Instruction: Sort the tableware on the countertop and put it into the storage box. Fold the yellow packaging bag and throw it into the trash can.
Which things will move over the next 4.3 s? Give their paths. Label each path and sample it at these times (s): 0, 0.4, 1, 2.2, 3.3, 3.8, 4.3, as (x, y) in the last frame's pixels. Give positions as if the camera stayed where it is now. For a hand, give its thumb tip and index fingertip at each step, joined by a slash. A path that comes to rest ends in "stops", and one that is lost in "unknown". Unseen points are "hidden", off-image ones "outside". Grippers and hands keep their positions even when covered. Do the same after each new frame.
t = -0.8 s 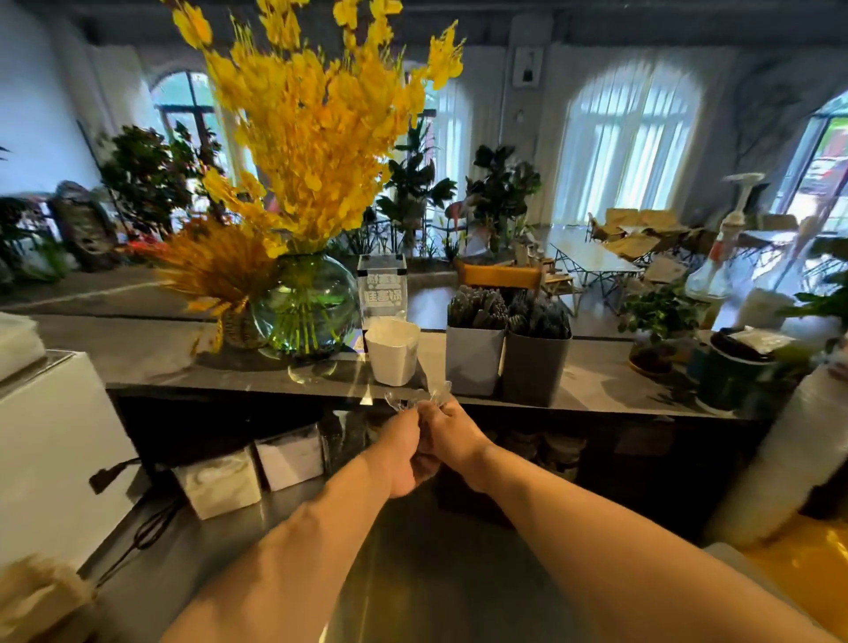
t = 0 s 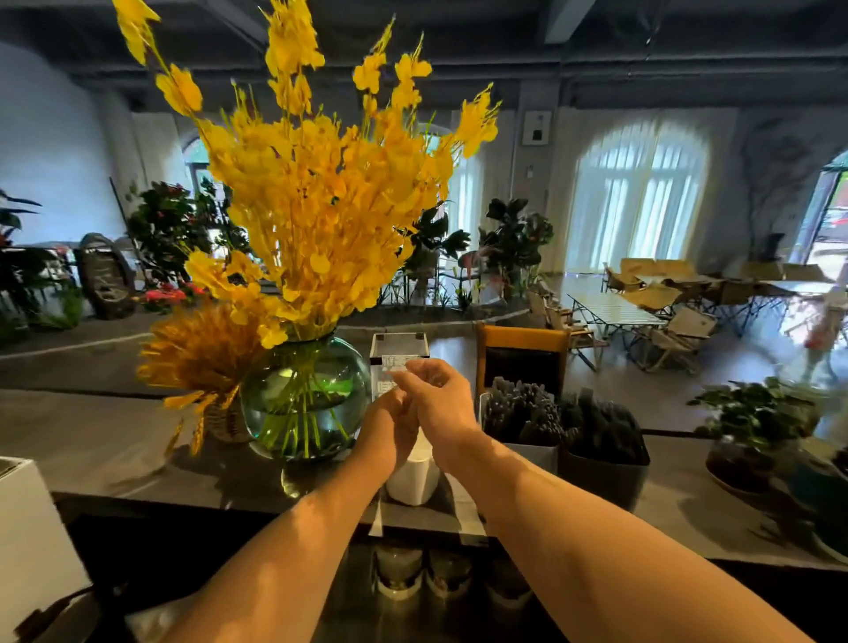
bunch of clear plastic spoons: (403, 384) (409, 404) hidden hidden hidden hidden hidden
left hand: (406, 395)/(427, 393) (410, 420)/(415, 418) (416, 426)/(420, 402) (730, 597)/(736, 594) outside outside outside
right hand: (398, 378)/(403, 377) (418, 400)/(413, 401) (418, 388)/(407, 400) (801, 568)/(763, 588) outside outside outside

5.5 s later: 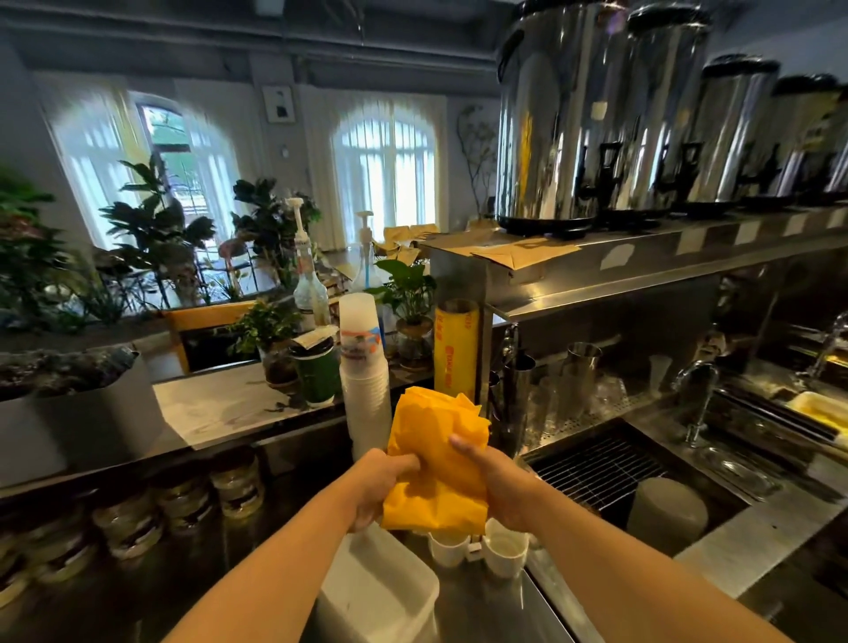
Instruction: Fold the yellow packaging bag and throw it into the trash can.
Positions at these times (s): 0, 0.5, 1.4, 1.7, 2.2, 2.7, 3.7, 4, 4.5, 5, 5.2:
yellow packaging bag: (437, 461) (466, 451) (483, 429) (479, 395) (481, 394) (480, 405) (556, 531) (649, 576) outside outside outside
left hand: (424, 462)/(413, 456) (461, 475)/(444, 457) (457, 437)/(473, 406) (462, 402)/(458, 396) (464, 404)/(456, 402) (452, 404)/(453, 410) (554, 509)/(554, 492) (637, 544)/(617, 520) outside outside outside
right hand: (445, 442)/(447, 445) (476, 428)/(483, 433) (496, 415)/(504, 398) (503, 427)/(496, 391) (506, 396)/(495, 406) (520, 416)/(508, 416) (571, 527)/(574, 521) (659, 581)/(664, 561) outside outside outside

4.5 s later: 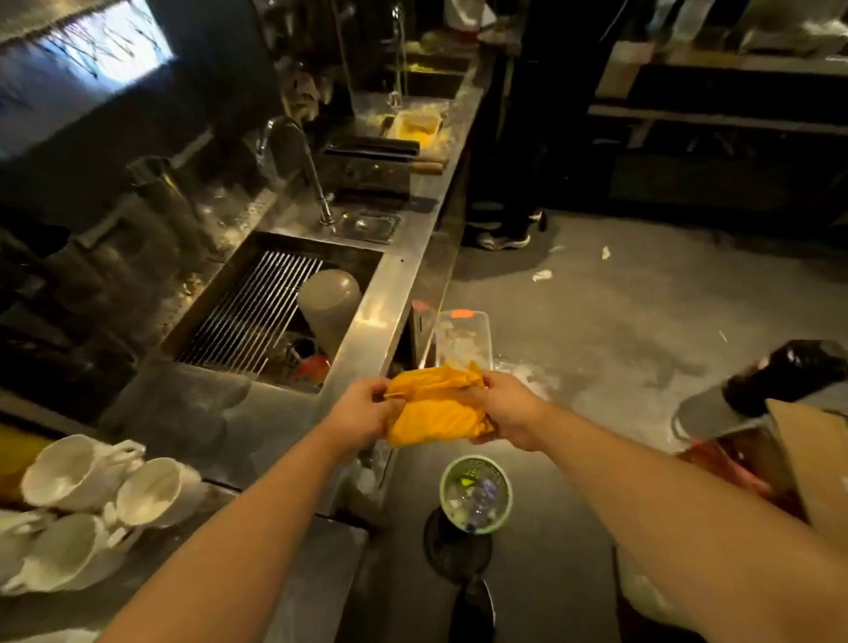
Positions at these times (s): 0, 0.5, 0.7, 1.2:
yellow packaging bag: (436, 404) (483, 442) (479, 464) (472, 484)
left hand: (401, 403)/(406, 394) (459, 455)/(461, 455) (465, 479)/(463, 479) (463, 505)/(460, 502)
right hand: (454, 393)/(450, 386) (506, 437)/(507, 436) (501, 463)/(513, 456) (487, 480)/(491, 469)

